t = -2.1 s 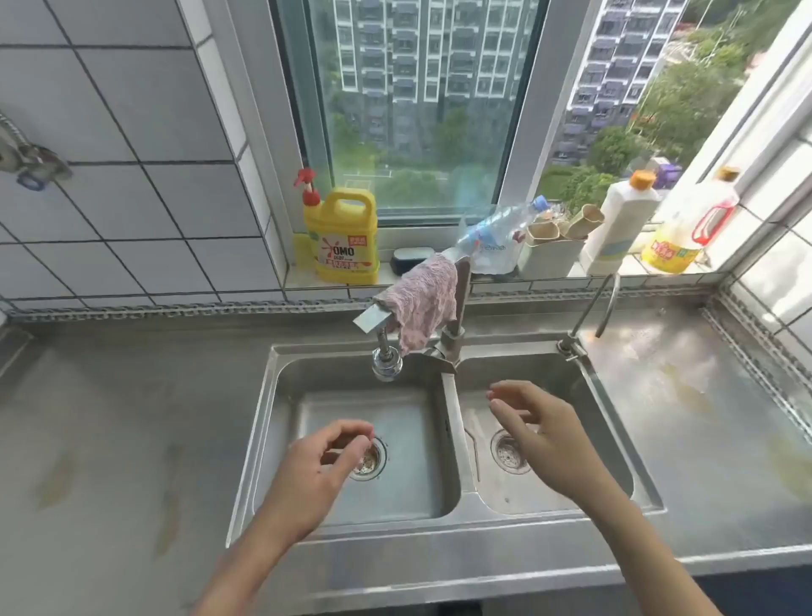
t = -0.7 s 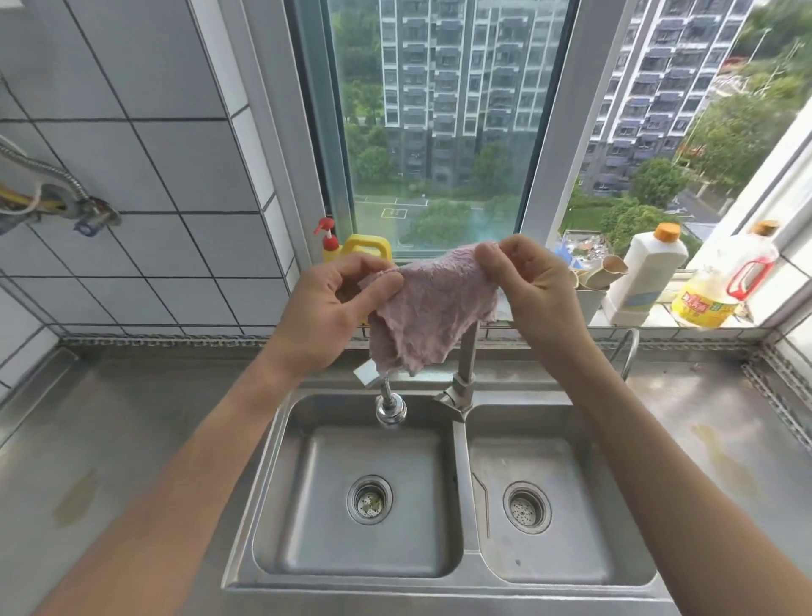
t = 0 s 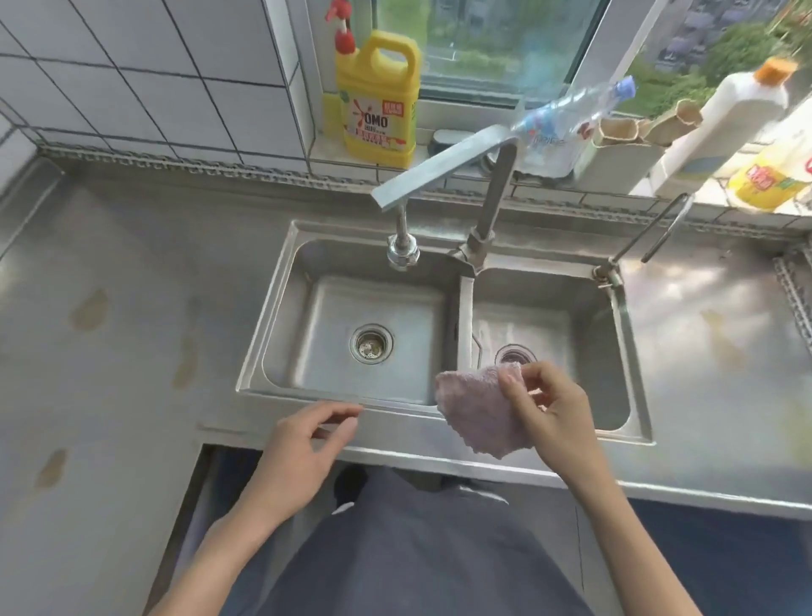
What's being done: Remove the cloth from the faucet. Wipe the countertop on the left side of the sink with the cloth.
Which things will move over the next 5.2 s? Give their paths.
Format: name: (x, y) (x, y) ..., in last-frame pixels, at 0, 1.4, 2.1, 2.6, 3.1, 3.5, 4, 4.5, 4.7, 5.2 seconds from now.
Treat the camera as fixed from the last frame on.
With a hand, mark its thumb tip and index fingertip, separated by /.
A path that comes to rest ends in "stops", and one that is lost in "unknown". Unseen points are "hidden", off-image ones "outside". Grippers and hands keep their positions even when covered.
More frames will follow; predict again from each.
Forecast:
pink cloth: (482, 408) outside outside outside outside outside outside outside outside outside
left hand: (353, 423)/(365, 414) outside outside outside outside outside outside outside outside outside
right hand: (501, 380)/(507, 388) outside outside outside outside outside outside outside outside outside

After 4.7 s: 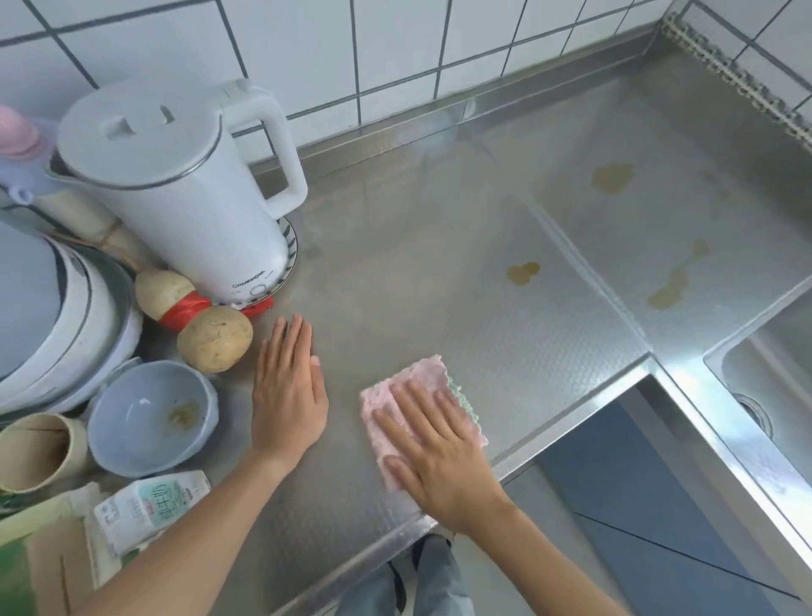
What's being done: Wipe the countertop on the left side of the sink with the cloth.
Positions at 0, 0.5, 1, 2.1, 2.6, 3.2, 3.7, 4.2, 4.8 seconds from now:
pink cloth: (420, 418) (376, 301) (454, 318) (553, 379) (489, 381) (496, 364) (557, 269) (561, 297) (499, 261)
left hand: (306, 359)/(299, 326) (305, 359)/(299, 326) (309, 358)/(301, 326) (421, 301)/(403, 273) (413, 293)/(400, 268) (412, 288)/(399, 268) (425, 250)/(408, 223) stops
right hand: (393, 452)/(386, 405) (342, 314)/(342, 282) (421, 329)/(428, 290) (520, 399)/(519, 358) (466, 407)/(458, 368) (460, 375)/(468, 342) (525, 263)/(547, 240) (532, 306)/(540, 273) (482, 285)/(471, 254)

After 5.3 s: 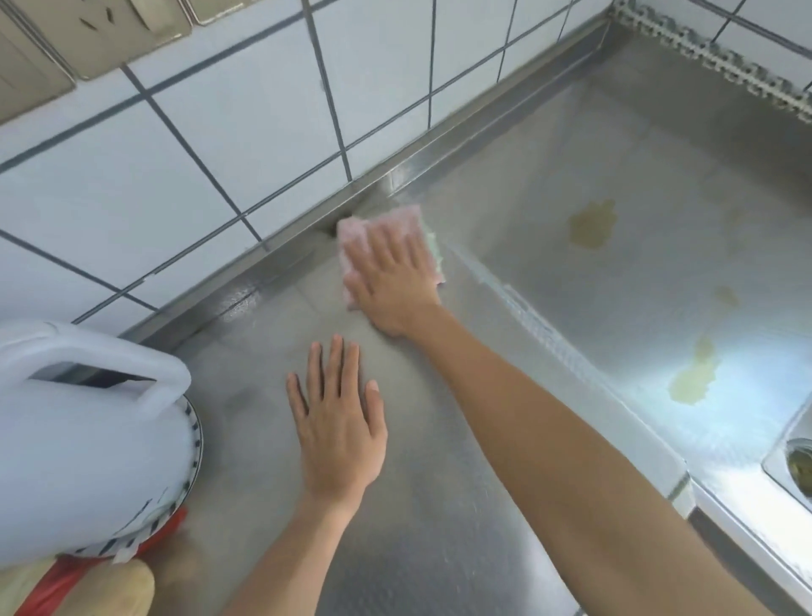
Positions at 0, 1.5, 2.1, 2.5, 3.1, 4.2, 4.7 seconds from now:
pink cloth: (388, 254) (571, 531) (657, 479) (670, 447) (667, 400) (769, 322) (786, 347)
left hand: (365, 385)/(346, 350) (453, 441)/(450, 396) (546, 342)/(527, 308) (559, 342)/(531, 303) (563, 340)/(531, 302) (558, 325)/(530, 291) (584, 296)/(530, 275)
right hand: (354, 275)/(353, 237) (530, 575)/(530, 507) (612, 510)/(615, 452) (625, 462)/(637, 415) (626, 416)/(631, 374) (724, 320)/(745, 293) (750, 372)/(740, 330)

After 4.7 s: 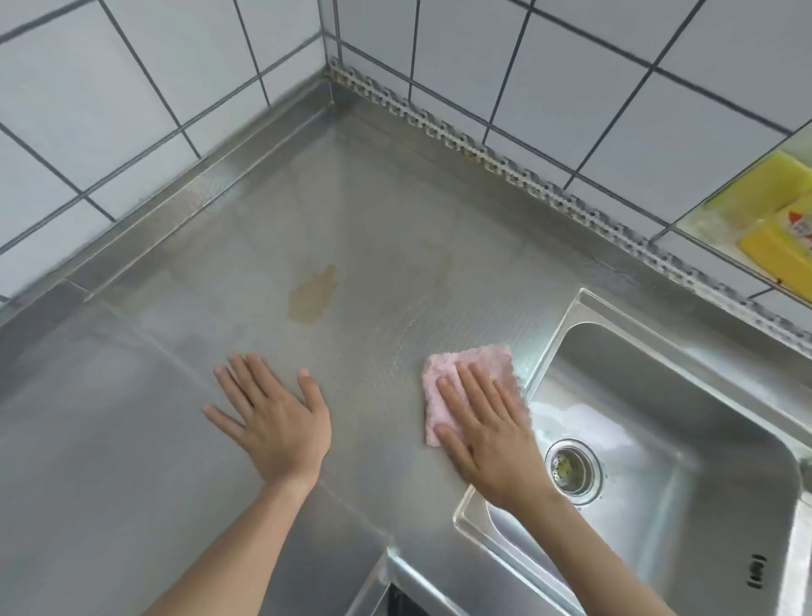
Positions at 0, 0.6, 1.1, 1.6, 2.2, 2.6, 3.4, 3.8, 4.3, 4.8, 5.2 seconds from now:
pink cloth: (473, 394) (439, 361) (400, 287) (425, 240) (399, 281) (269, 352) (277, 326) (319, 219) (380, 177) (274, 236) (378, 161)
left hand: (297, 378)/(245, 364) (298, 379)/(244, 365) (298, 378)/(243, 363) (299, 377)/(247, 361) (161, 390)/(121, 375) (165, 386)/(132, 366) (167, 389)/(137, 370) (216, 306)/(202, 282) stops
right hand: (443, 427)/(444, 381) (420, 396)/(412, 355) (374, 315)/(371, 280) (392, 248)/(401, 219) (369, 299)/(373, 265) (243, 394)/(234, 355) (259, 368)/(248, 337) (287, 230)/(290, 201) (356, 188)/(357, 164) (259, 268)/(245, 244) (352, 169)/(356, 146)

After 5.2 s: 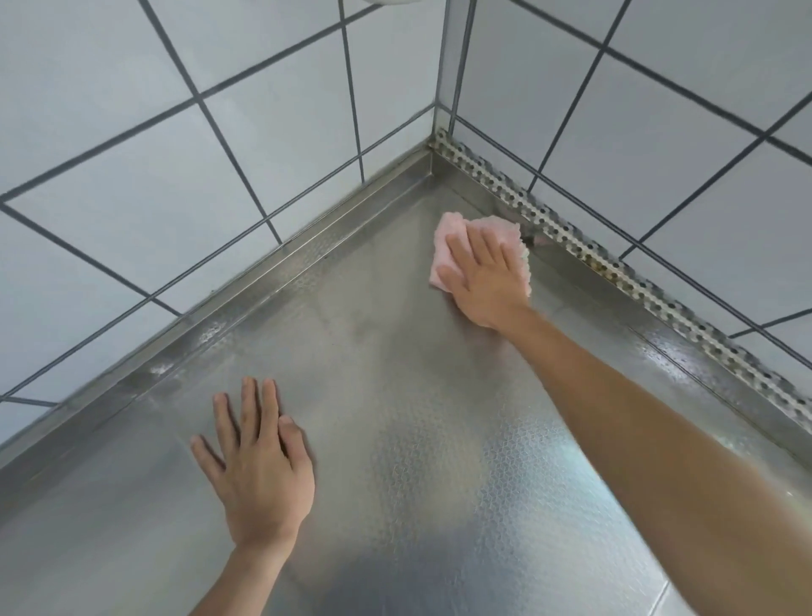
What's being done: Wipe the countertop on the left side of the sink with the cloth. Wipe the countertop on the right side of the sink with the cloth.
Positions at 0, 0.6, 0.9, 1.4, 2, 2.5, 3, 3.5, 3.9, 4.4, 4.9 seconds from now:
pink cloth: (480, 257) (457, 371) (536, 334) (520, 508) (472, 345) (658, 395) (583, 548) (613, 469) outside outside outside
left hand: (279, 424)/(264, 389) (278, 422)/(265, 387) (278, 421)/(267, 389) (316, 445)/(310, 416) (411, 480)/(381, 430) (406, 484)/(375, 433) (409, 499)/(377, 449) outside/(417, 596) outside/(423, 610) outside outside
right hand: (448, 266)/(454, 234) (435, 403)/(427, 355) (498, 335)/(515, 298) (491, 551)/(482, 486) (438, 368)/(439, 325) (621, 394)/(629, 358) (550, 596)/(545, 524) (570, 479)/(576, 431) outside outside outside

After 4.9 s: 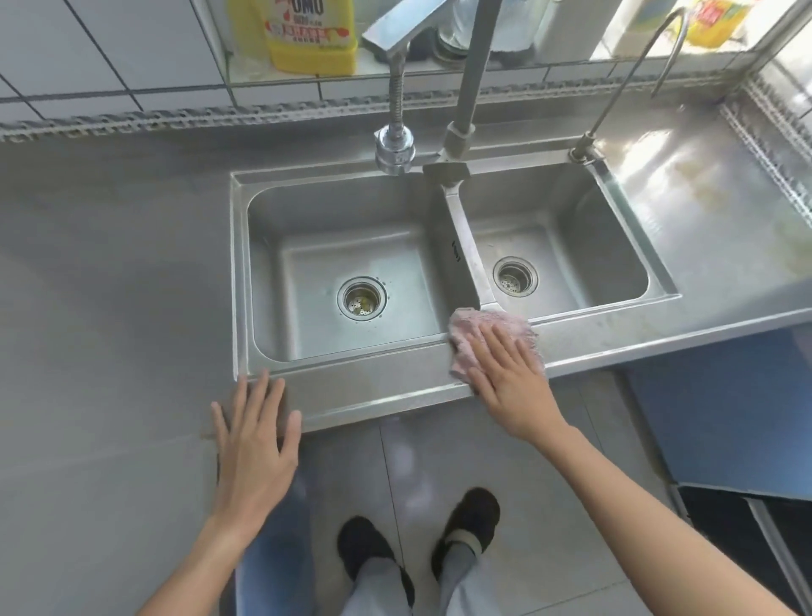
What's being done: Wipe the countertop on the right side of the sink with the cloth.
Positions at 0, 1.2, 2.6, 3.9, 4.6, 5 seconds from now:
pink cloth: (492, 344) (643, 329) (741, 303) (791, 291) (777, 281) (784, 225)
left hand: (294, 414)/(280, 381) (572, 342)/(564, 313) (664, 300)/(663, 276) (677, 246)/(645, 234) stops
right hand: (475, 366)/(474, 331) (620, 346)/(613, 316) (716, 312)/(720, 291) (781, 307)/(765, 283) (769, 303)/(751, 277) (758, 231)/(760, 211)

